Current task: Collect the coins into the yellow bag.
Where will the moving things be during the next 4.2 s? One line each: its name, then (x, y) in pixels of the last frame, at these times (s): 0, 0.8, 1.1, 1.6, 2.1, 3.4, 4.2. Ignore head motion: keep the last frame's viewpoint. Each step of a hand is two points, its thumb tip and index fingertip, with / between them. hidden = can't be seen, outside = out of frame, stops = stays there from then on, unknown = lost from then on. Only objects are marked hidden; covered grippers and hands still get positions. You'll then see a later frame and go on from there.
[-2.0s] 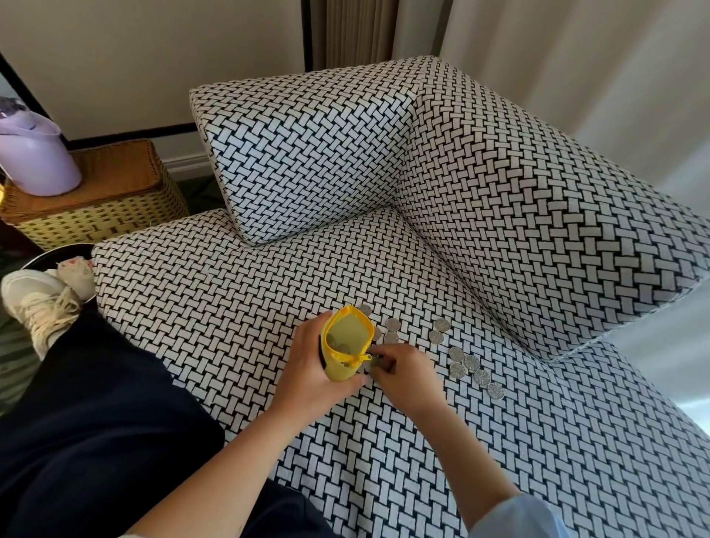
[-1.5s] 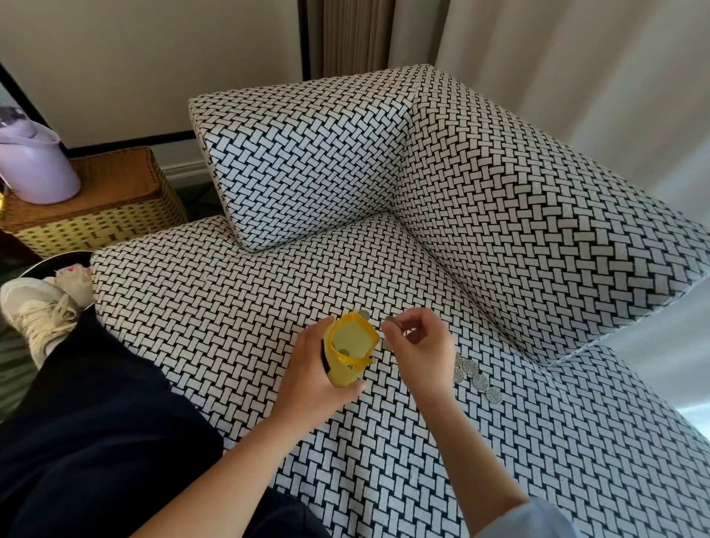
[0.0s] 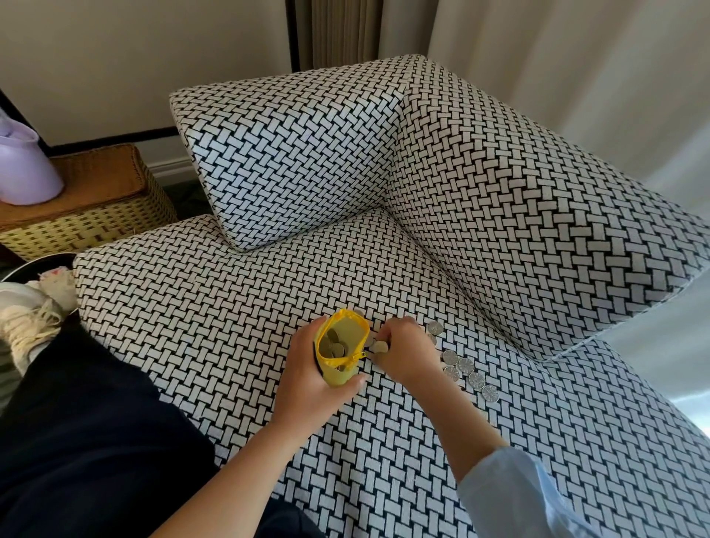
yellow zip pouch: (341, 347) (330, 344) (330, 342) (332, 341) (338, 340) (393, 351) (412, 361)
left hand: (365, 376)/(336, 319) (354, 371)/(321, 321) (354, 371)/(319, 319) (354, 366)/(324, 316) (355, 370)/(324, 316) (412, 389)/(391, 327) (421, 402)/(406, 339)
right hand: (378, 353)/(379, 341) (373, 311)/(370, 311) (366, 338)/(367, 332) (359, 320)/(356, 312) (369, 311)/(374, 307) (431, 333)/(421, 328) (442, 375)/(450, 340)

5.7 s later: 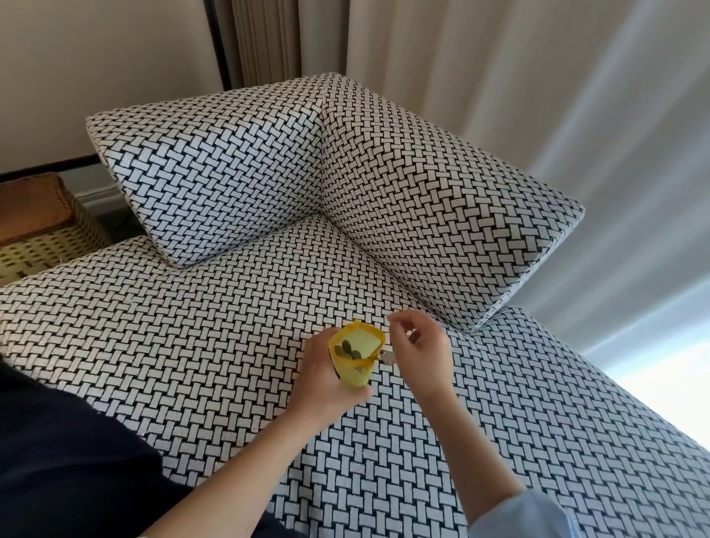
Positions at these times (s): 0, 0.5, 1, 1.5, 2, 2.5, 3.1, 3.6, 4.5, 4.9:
yellow zip pouch: (356, 354) (368, 358) (366, 357) (364, 357) (358, 354) (346, 347) (332, 347) (261, 339) (228, 326) (223, 334)
left hand: (369, 386)/(355, 342) (382, 394)/(357, 335) (384, 393)/(361, 336) (384, 394)/(360, 335) (375, 391)/(351, 334) (362, 381)/(347, 333) (354, 378)/(340, 338) (285, 367)/(271, 322) (229, 349)/(215, 342) (219, 349)/(212, 348)
right hand: (394, 324)/(388, 318) (414, 369)/(415, 350) (407, 368)/(405, 351) (404, 369)/(404, 353) (387, 367)/(391, 363) (390, 324)/(383, 317) (355, 320)/(353, 319) (280, 354)/(261, 343) (230, 338)/(222, 337) (223, 331)/(230, 335)

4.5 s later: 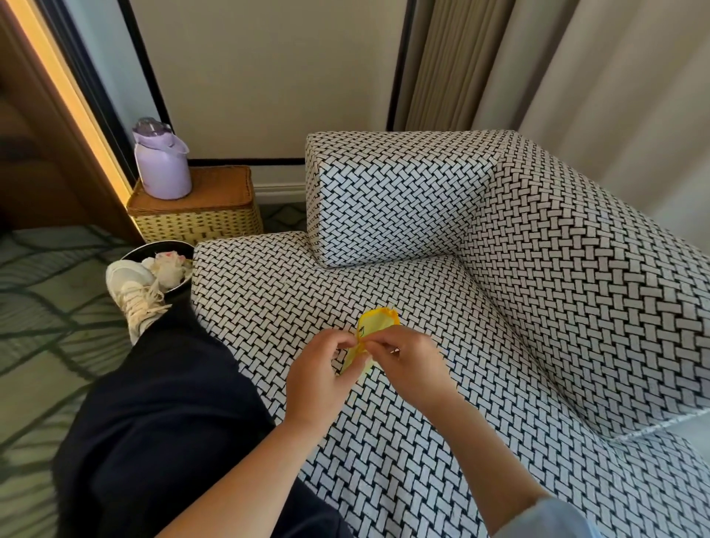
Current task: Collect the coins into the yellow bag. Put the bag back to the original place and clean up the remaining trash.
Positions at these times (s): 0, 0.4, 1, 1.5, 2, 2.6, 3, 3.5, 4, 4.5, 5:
yellow zip pouch: (372, 334) (366, 338) (356, 338) (292, 271) (224, 169) (227, 187) stops
left hand: (368, 355)/(358, 344) (360, 352)/(352, 348) (317, 313)/(315, 314) (237, 229)/(236, 232) (193, 152)/(192, 155) (210, 191)/(216, 185) (213, 189)/(209, 187) (227, 196)/(231, 190) (292, 270)/(289, 261) (292, 281)/(289, 279) (290, 281)/(279, 288)
right hand: (369, 345)/(362, 342) (365, 336)/(370, 343) (389, 303)/(389, 308) (291, 272)/(294, 265) (228, 164)/(227, 159) (234, 181)/(233, 175) (234, 183)/(228, 173) (253, 203)/(245, 193) (304, 267)/(297, 263) (320, 279)/(307, 268) (350, 285)/(342, 278)

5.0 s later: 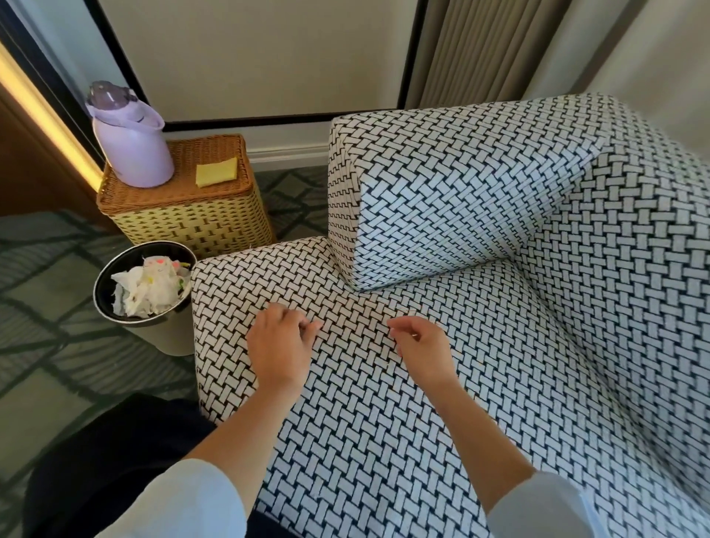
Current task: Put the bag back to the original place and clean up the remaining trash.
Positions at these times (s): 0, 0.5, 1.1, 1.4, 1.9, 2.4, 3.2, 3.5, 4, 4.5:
left hand: (319, 321)/(306, 328) (400, 373)/(392, 360) (386, 359)/(384, 363) (401, 376)/(397, 375) (419, 417)/(417, 407) (414, 403)/(408, 398) (397, 384)/(400, 389) (341, 338)/(350, 342) (128, 243)/(136, 247) (112, 266)/(121, 266)
right hand: (399, 330)/(387, 320) (430, 368)/(416, 359) (387, 413)/(391, 411) (409, 395)/(408, 406) (452, 409)/(449, 416) (429, 395)/(429, 395) (408, 398)/(402, 411) (352, 345)/(343, 359) (149, 242)/(138, 248) (139, 259)/(134, 257)

